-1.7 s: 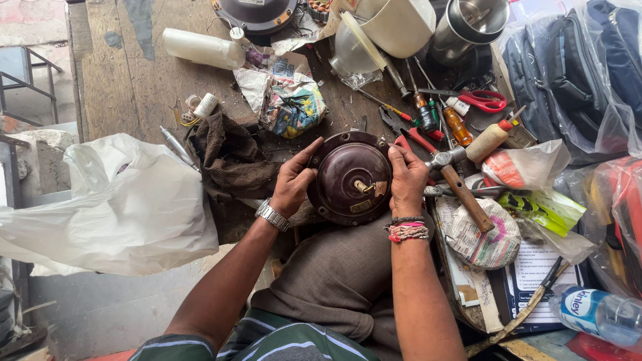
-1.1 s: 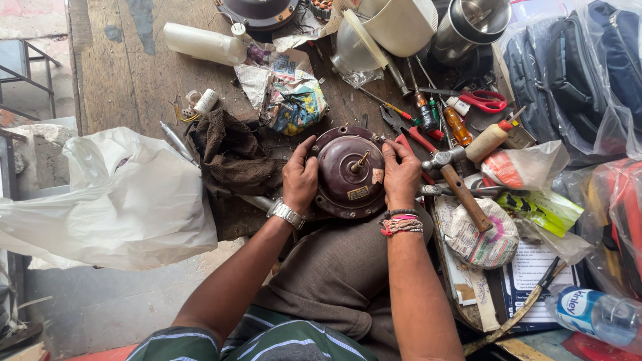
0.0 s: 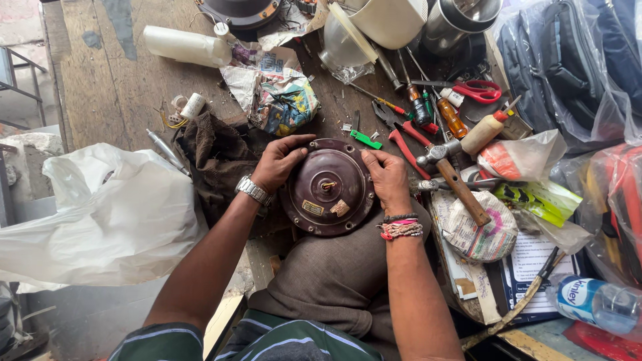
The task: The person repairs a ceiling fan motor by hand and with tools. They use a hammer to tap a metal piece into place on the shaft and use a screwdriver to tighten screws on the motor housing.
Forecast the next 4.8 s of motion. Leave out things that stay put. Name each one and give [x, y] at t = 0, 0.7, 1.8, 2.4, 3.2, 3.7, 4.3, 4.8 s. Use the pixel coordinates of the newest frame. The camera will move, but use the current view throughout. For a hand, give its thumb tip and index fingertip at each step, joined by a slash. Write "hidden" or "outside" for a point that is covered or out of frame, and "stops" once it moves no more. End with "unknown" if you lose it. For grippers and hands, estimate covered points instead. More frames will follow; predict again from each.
crumpled newspaper packet: [272, 95] [272, 95] [272, 95] [272, 95] [272, 95] [273, 96] [292, 86] [286, 85]
brown rag: [218, 160] [218, 160] [219, 196] [194, 246] stops
left hand: [307, 149]/[316, 137] [310, 146]/[316, 134] [209, 93]/[196, 75] [210, 98]/[209, 108] [359, 135]/[357, 126] [259, 117]/[241, 84] [245, 57]/[247, 46] [259, 117]/[256, 115]
right hand: [363, 153]/[361, 153] [364, 152]/[363, 147] [387, 140]/[387, 137] [384, 143]/[384, 137] [363, 150]/[377, 132] [390, 138]/[395, 135] [386, 140]/[392, 134] [384, 140]/[390, 136]

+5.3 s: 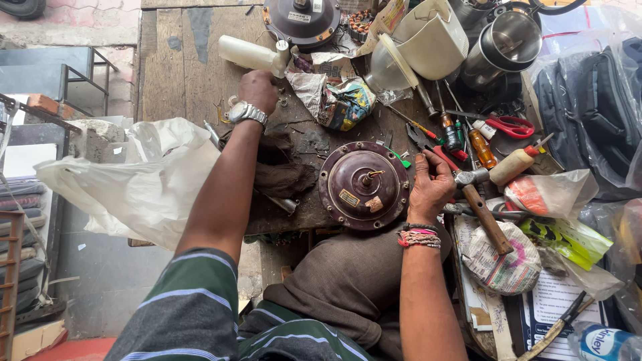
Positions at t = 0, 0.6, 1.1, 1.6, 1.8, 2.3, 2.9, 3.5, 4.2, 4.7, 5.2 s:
left hand: [274, 84]/[273, 82] [302, 122]/[303, 120] [283, 106]/[284, 103] [275, 95]/[277, 95] [278, 93]/[280, 94] [283, 93]/[282, 94] [317, 124]/[315, 120] [401, 149]/[402, 145] [402, 150]/[402, 142] [404, 153]/[403, 145] [407, 156]/[405, 147]
right hand: [419, 154]/[423, 152] [419, 153]/[423, 151] [420, 154]/[424, 152] [420, 153]/[424, 150] [419, 153]/[424, 151] [420, 154]/[424, 151] [416, 153]/[420, 151] [414, 150]/[417, 143] [409, 153]/[408, 145] [412, 151]/[407, 145] [417, 154]/[414, 147]

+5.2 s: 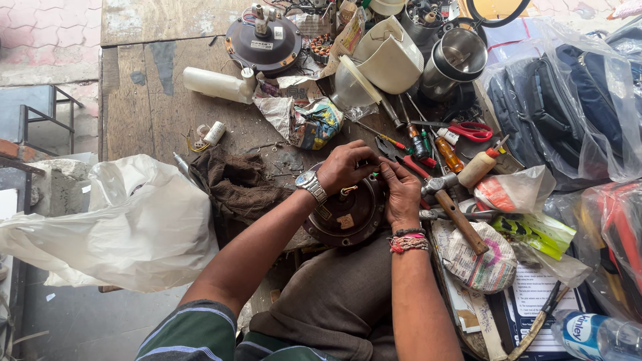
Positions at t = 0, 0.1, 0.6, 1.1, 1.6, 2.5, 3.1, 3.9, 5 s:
small metal screws: hidden hidden hidden hidden hidden [377, 164] [381, 167] [381, 168] [391, 164]

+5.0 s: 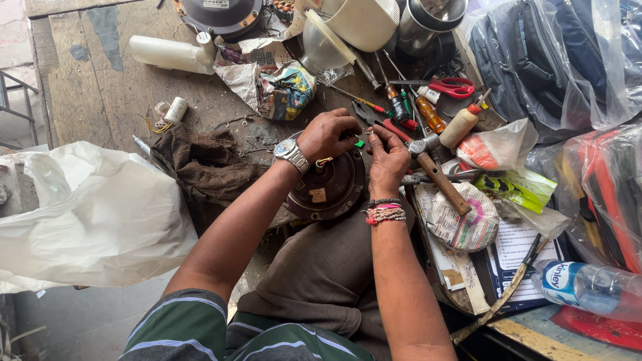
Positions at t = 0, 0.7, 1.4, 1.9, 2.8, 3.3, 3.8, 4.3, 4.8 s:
left hand: [355, 142]/[356, 132] [345, 135]/[344, 126] [338, 129]/[336, 124] stops
right hand: [370, 134]/[373, 127] [369, 134]/[371, 127] [368, 135]/[370, 127] [358, 135]/[359, 128] [351, 142]/[353, 130] [345, 142]/[349, 136] stops

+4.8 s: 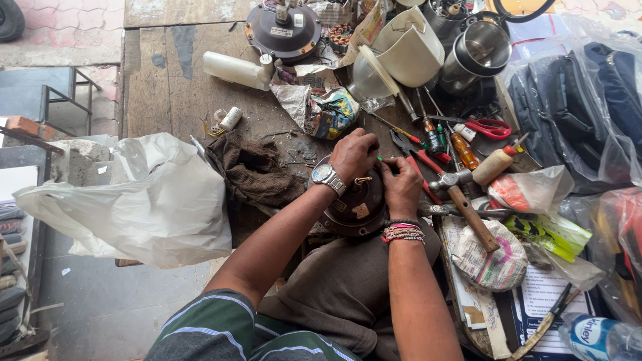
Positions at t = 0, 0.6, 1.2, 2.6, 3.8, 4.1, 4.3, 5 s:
maroon fan motor housing: [352, 198] [354, 198] [354, 195] [353, 191] [357, 186] stops
left hand: [376, 150]/[374, 146] [377, 151]/[375, 146] [377, 152]/[376, 146] [333, 148]/[333, 139] [319, 175]/[321, 166] [321, 179]/[320, 163] [322, 177]/[323, 159] [323, 171]/[327, 164]
right hand: [379, 163]/[385, 163] [381, 163]/[384, 158] [380, 162]/[384, 159] [387, 168]/[383, 166] [392, 164]/[390, 162] stops

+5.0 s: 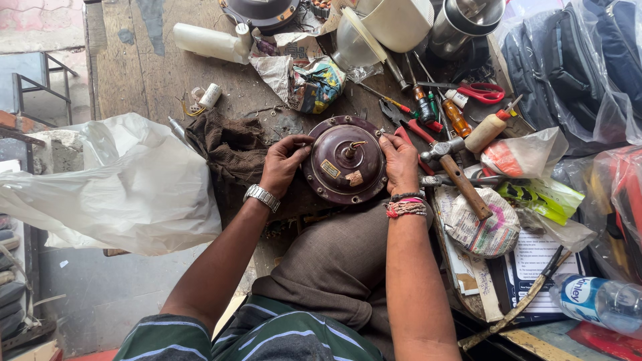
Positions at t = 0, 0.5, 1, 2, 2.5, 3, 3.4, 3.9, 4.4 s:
maroon fan motor housing: [345, 159] [345, 160] [344, 160] [346, 158] [345, 161] [358, 126] stops
left hand: [309, 148]/[313, 140] [310, 148]/[308, 134] [309, 148]/[310, 141] [309, 145]/[311, 139] [308, 157]/[300, 134] [275, 116]/[274, 105] [270, 111]/[267, 108] [273, 116]/[267, 109] [273, 116]/[265, 112]
right hand: [382, 138]/[379, 134] [380, 136]/[384, 125] [376, 133]/[382, 133] [377, 130]/[380, 128] [379, 137]/[387, 137] [399, 130]/[403, 120] [406, 127]/[409, 119] stops

